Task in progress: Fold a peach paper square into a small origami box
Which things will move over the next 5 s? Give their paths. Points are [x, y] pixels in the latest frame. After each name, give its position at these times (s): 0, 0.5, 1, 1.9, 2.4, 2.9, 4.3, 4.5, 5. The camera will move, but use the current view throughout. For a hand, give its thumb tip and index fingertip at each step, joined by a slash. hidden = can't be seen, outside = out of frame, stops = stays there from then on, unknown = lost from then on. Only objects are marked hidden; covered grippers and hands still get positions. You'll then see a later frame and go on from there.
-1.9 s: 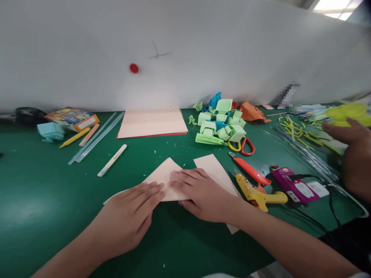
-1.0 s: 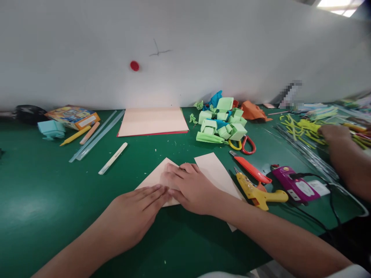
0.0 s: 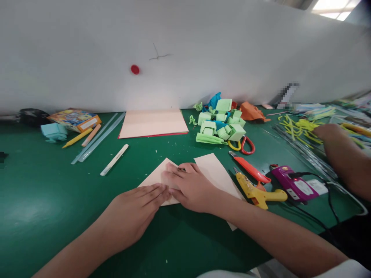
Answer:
left hand: [153, 208]/[170, 195] [151, 208]/[170, 196] [152, 208]/[171, 196] [154, 207]/[169, 197] [163, 234]/[175, 201] [148, 244]/[153, 205] [105, 214]/[109, 211] [106, 214]/[108, 212] [165, 253]/[169, 214]

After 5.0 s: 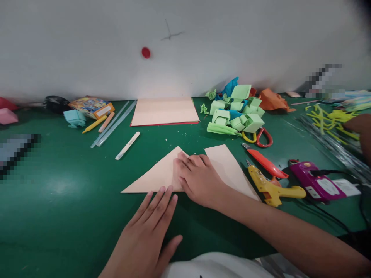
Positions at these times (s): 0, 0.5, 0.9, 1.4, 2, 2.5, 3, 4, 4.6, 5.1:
left hand: [171, 231]/[176, 197] [132, 214]/[139, 185] [122, 206]/[125, 186] [121, 203]/[125, 195] [118, 200]/[122, 198] [160, 243]/[168, 205] [163, 240]/[168, 201] [167, 204]/[181, 181] [168, 207]/[184, 188] [167, 207]/[183, 188]
right hand: [181, 177]/[176, 161] [181, 178]/[177, 161] [182, 177]/[177, 162] [183, 177]/[177, 162] [182, 176]/[177, 160] [181, 175]/[176, 160] [181, 176]/[176, 160] [181, 173]/[175, 158] [185, 172]/[179, 158] [220, 174]/[208, 158]

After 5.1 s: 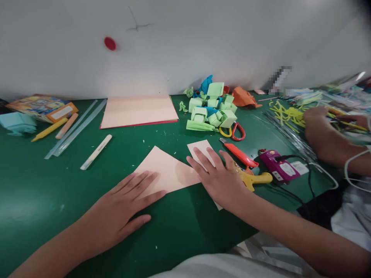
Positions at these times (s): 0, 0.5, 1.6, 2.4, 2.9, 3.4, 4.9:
peach paper square: [161, 173] [161, 172] [158, 179] [159, 179] [158, 180] [160, 177] [155, 171]
left hand: [149, 216]/[164, 193] [149, 215]/[164, 193] [73, 232]/[93, 208] [124, 249]/[117, 206] [128, 222]/[121, 205] [134, 199]/[131, 186] [117, 181]/[119, 163]
right hand: [202, 173]/[189, 158] [220, 171]/[208, 163] [167, 206]/[163, 174] [166, 208]/[162, 174] [164, 210]/[161, 175] [164, 209]/[162, 172] [187, 192]/[166, 169]

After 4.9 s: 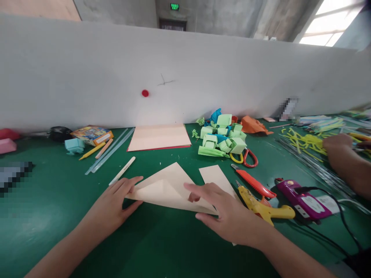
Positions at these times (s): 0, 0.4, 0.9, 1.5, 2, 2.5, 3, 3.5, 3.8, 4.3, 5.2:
peach paper square: [172, 191] [171, 203] [172, 175] [168, 192] [166, 198] [167, 199] [168, 205] [169, 210] [167, 214] [168, 218] [170, 201]
left hand: [139, 197]/[142, 180] [136, 204]/[145, 202] [129, 189]/[128, 174] [146, 192]/[145, 193] [142, 195]/[143, 195] [135, 195]/[135, 196] [140, 190]/[138, 190] [140, 192]/[139, 192] [137, 196]/[141, 195] [144, 230]/[159, 202] [151, 220]/[163, 196]
right hand: [200, 215]/[183, 189] [201, 223]/[177, 218] [202, 190]/[197, 190] [196, 184]/[197, 194] [198, 185]/[194, 181] [198, 186]/[194, 185] [197, 188]/[196, 185] [202, 187]/[195, 185] [202, 198]/[183, 195] [216, 209]/[182, 209] [196, 217]/[182, 214]

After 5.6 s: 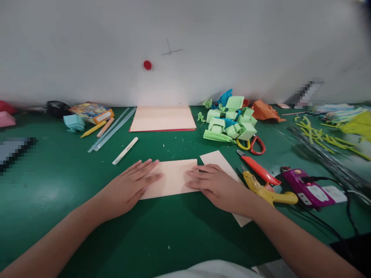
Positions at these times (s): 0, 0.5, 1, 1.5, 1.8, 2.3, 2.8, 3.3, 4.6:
peach paper square: [172, 178] [172, 178] [172, 177] [171, 178] [170, 178] [170, 178] [169, 178] [166, 179] [164, 180]
left hand: [146, 185]/[164, 175] [148, 187]/[163, 175] [149, 188]/[164, 176] [146, 185]/[159, 175] [146, 187]/[157, 175] [144, 190]/[155, 176] [139, 198]/[152, 177] [138, 198]/[153, 178] [136, 196]/[147, 177]
right hand: [202, 188]/[186, 188] [213, 184]/[187, 183] [212, 184]/[188, 183] [212, 184]/[188, 183] [212, 184]/[189, 183] [211, 184]/[189, 183] [209, 184]/[189, 184] [191, 181]/[185, 183] [182, 171]/[167, 162]

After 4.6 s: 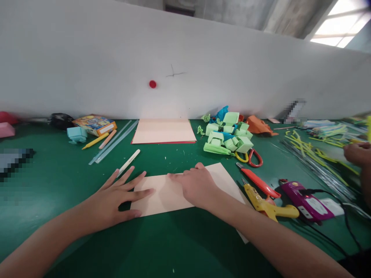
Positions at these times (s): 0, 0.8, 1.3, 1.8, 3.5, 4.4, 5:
peach paper square: [167, 193] [168, 191] [168, 193] [168, 198] [178, 181] [171, 188] [169, 179]
left hand: [138, 212]/[150, 191] [138, 211]/[151, 190] [138, 209]/[152, 190] [137, 217]/[152, 189] [143, 181]/[121, 157] [140, 186]/[120, 152] [134, 174]/[121, 154]
right hand: [185, 184]/[169, 175] [213, 175]/[198, 173] [209, 173]/[198, 172] [183, 214]/[174, 186] [201, 165]/[199, 166] [199, 173]/[197, 174] [201, 173]/[200, 177]

